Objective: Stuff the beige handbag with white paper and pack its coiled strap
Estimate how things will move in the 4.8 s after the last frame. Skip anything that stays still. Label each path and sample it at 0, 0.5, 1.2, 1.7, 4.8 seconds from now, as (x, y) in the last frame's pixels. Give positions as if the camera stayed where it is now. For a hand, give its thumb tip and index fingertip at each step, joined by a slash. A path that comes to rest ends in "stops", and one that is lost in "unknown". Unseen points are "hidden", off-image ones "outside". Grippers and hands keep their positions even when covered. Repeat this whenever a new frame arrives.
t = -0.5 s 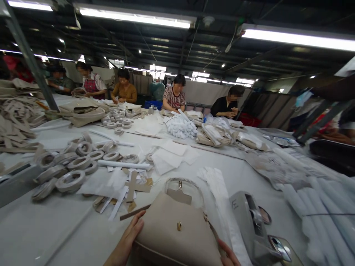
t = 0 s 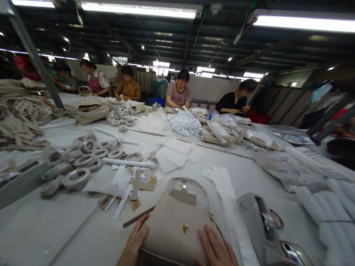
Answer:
beige handbag: (180, 231) (182, 234) (181, 233) (174, 230) (175, 217)
left hand: (145, 222)/(148, 215) (175, 263)/(176, 232) outside/(180, 232) (176, 234)/(171, 209) (173, 156)/(174, 157)
right hand: (202, 255)/(202, 230) outside/(191, 239) (183, 252)/(182, 227) (202, 222)/(194, 211) unknown

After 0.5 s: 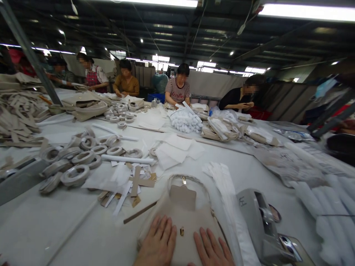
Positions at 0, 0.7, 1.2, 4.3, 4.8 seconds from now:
beige handbag: (183, 229) (181, 228) (175, 226) (176, 213) (176, 213)
white paper sheet: (170, 154) (170, 154) (170, 154) (177, 154) (191, 213)
left hand: (177, 258)/(177, 228) outside/(181, 228) (177, 230)/(171, 205) (174, 152)/(174, 153) (178, 225)/(179, 219)
right hand: (193, 261)/(192, 234) (184, 247)/(183, 223) (203, 219)/(196, 208) unknown

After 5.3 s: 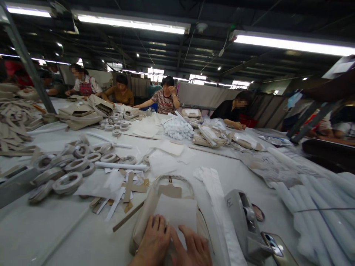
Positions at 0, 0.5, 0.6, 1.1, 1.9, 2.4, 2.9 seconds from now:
beige handbag: (166, 220) (170, 228) (170, 228) (169, 224) stops
white paper sheet: (177, 214) (178, 208) (179, 207) (180, 204) (170, 220) stops
left hand: (167, 236)/(169, 224) (161, 229)/(167, 222) (157, 229)/(164, 218) (173, 257)/(178, 229) (176, 256)/(179, 231) (177, 257)/(178, 231) (176, 256)/(177, 234)

